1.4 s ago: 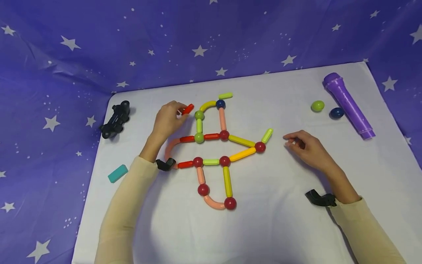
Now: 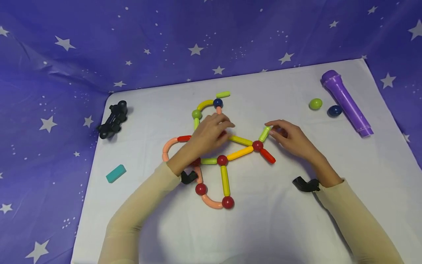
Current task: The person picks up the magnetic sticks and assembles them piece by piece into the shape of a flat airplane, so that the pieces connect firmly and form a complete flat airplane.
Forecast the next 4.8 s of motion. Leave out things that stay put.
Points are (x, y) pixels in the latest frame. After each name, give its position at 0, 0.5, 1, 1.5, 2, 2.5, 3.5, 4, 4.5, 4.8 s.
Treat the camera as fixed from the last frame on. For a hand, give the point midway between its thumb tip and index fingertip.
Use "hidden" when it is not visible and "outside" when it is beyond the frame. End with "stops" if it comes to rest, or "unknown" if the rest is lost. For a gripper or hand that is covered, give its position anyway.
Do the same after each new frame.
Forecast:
lime green magnetic ball: (315, 104) (315, 104) (315, 104) (315, 105) (284, 119) (273, 126) stops
dark blue magnetic ball: (334, 111) (334, 111) (334, 111) (334, 111) (334, 111) (334, 111) (284, 160) (276, 168) (284, 158) (286, 155)
left hand: (233, 133) (210, 138) stops
right hand: (269, 130) (268, 130) (267, 131) (310, 102) (283, 118) (271, 126) (283, 158) (270, 168) (281, 161) (284, 158)

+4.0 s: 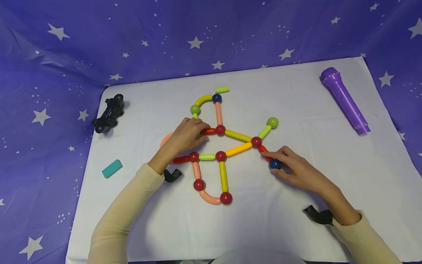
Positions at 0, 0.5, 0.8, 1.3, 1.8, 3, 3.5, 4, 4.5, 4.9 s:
dark blue magnetic ball: (275, 164) (283, 154) stops
short lime green magnetic stick: (222, 89) (222, 89) (222, 89) (222, 89) (222, 89) (222, 89) (220, 90) (247, 90) (295, 115) (289, 137)
left hand: (207, 135) (206, 133) (206, 134) (206, 133) (206, 133) (202, 112) (200, 133) stops
right hand: (269, 165) (280, 158) (283, 154) (274, 125) (273, 126) (268, 107) (225, 95) (248, 96) (291, 115) (287, 139)

